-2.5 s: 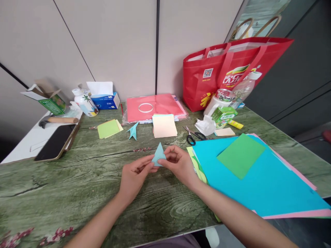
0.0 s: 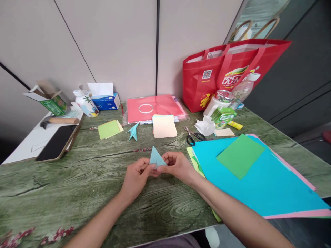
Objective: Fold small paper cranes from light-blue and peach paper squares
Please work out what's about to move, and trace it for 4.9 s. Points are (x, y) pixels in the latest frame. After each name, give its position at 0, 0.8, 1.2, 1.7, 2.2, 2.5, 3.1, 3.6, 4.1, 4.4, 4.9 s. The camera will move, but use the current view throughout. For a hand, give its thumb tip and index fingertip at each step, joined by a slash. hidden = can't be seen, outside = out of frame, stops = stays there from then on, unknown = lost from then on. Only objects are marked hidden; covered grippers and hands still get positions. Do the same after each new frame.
light-blue folded paper: (156, 158) (151, 159) (150, 163) (148, 163) (149, 169) (152, 173) (154, 166) stops
left hand: (158, 165)/(157, 166) (155, 162)/(156, 167) (154, 163)/(154, 166) (151, 163)/(152, 159) (150, 163)/(149, 163) (153, 168)/(153, 169) (156, 165)/(152, 161) (156, 165)/(154, 169) (156, 164)/(153, 168) (156, 165)/(153, 165) (157, 166)/(154, 168)
right hand: (156, 170)/(161, 165) (157, 165)/(159, 164) (156, 168)/(160, 164) (158, 166)/(157, 165) (159, 158)/(157, 165) (157, 165)/(160, 173) (157, 164)/(158, 169) (155, 166)/(157, 170) stops

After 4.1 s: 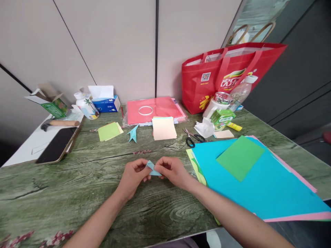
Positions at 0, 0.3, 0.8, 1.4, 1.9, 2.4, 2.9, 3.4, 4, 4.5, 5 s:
light-blue folded paper: (153, 169) (153, 169) (154, 170) (152, 166) (149, 162) (151, 167) (153, 164) (156, 165) (156, 164) stops
right hand: (154, 168)/(157, 172) (154, 166)/(157, 171) (154, 167)/(159, 172) (154, 165)/(156, 169) (154, 167)/(155, 167) (155, 169)/(153, 167) (155, 164)/(155, 166) (157, 164)/(158, 165) (156, 163)/(159, 165) stops

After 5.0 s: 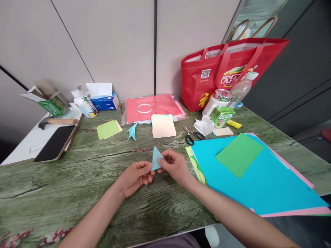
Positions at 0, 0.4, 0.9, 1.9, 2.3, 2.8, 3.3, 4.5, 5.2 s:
light-blue folded paper: (157, 159) (157, 159) (155, 162) (154, 169) (153, 169) (153, 169) (154, 160) (157, 159) (153, 163)
left hand: (155, 166)/(153, 172) (158, 166)/(155, 173) (154, 164)/(154, 172) (156, 166)/(155, 170) (155, 164)/(154, 169) (155, 165)/(153, 168) (156, 164)/(154, 164) (153, 163)/(154, 163) (150, 162)/(149, 160)
right hand: (157, 160)/(160, 162) (157, 161)/(159, 162) (155, 164)/(159, 165) (154, 167)/(156, 169) (153, 166)/(154, 169) (153, 167)/(155, 168) (157, 159)/(155, 159) (152, 165)/(152, 158) (152, 166)/(155, 162)

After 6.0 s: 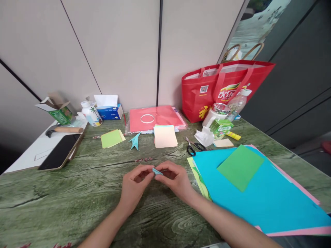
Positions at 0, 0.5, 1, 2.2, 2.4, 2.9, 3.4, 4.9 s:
light-blue folded paper: (157, 172) (157, 175) (157, 176) (158, 182) (159, 181) (158, 176) (156, 171) (159, 173)
left hand: (154, 173)/(155, 170) (154, 174)/(153, 173) (155, 175)/(157, 177) (156, 177)/(157, 182) (156, 177)/(157, 183) (156, 174)/(156, 175) (158, 176)/(159, 169) (157, 176)/(158, 173)

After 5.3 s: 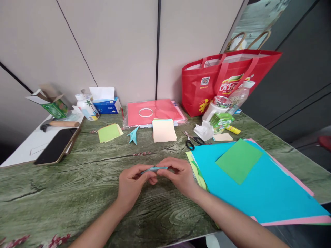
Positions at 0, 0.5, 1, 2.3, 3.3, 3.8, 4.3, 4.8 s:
light-blue folded paper: (155, 169) (155, 171) (156, 165) (144, 150) (119, 142) stops
peach paper square: (164, 131) (164, 131) (164, 131) (164, 131) (169, 134) (171, 135) (172, 137) (167, 134)
left hand: (154, 171)/(155, 171) (156, 172)/(155, 176) (156, 166)/(157, 174) (142, 155)/(146, 161) (139, 153)/(141, 151) (141, 155)/(144, 154) (143, 155)/(145, 155) (144, 156)/(146, 152)
right hand: (157, 171)/(156, 170) (157, 172)/(158, 176) (157, 162)/(160, 166) (168, 151)/(165, 147) (174, 151)/(168, 146) (171, 150)/(170, 149) (169, 150)/(169, 153) (170, 146)/(168, 146)

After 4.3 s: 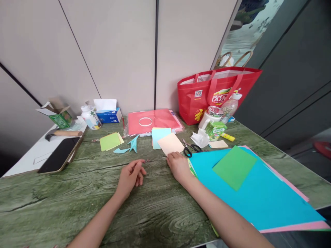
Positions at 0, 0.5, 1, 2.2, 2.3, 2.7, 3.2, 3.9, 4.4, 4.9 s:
peach paper square: (171, 145) (165, 142) (140, 167) (146, 169) (146, 163) (148, 162) (151, 164) (150, 166) stops
left hand: (143, 163)/(146, 163) (145, 163)/(146, 160) (145, 166)/(142, 160) (143, 162)/(148, 161) (139, 159)/(145, 155) (148, 167)/(148, 160) (149, 168)/(147, 161) stops
right hand: (169, 158)/(168, 160) (168, 154)/(167, 154) (170, 160)/(168, 159) (155, 178)/(153, 169) (156, 169)/(156, 169) (156, 166)/(158, 163) (162, 160)/(162, 157) stops

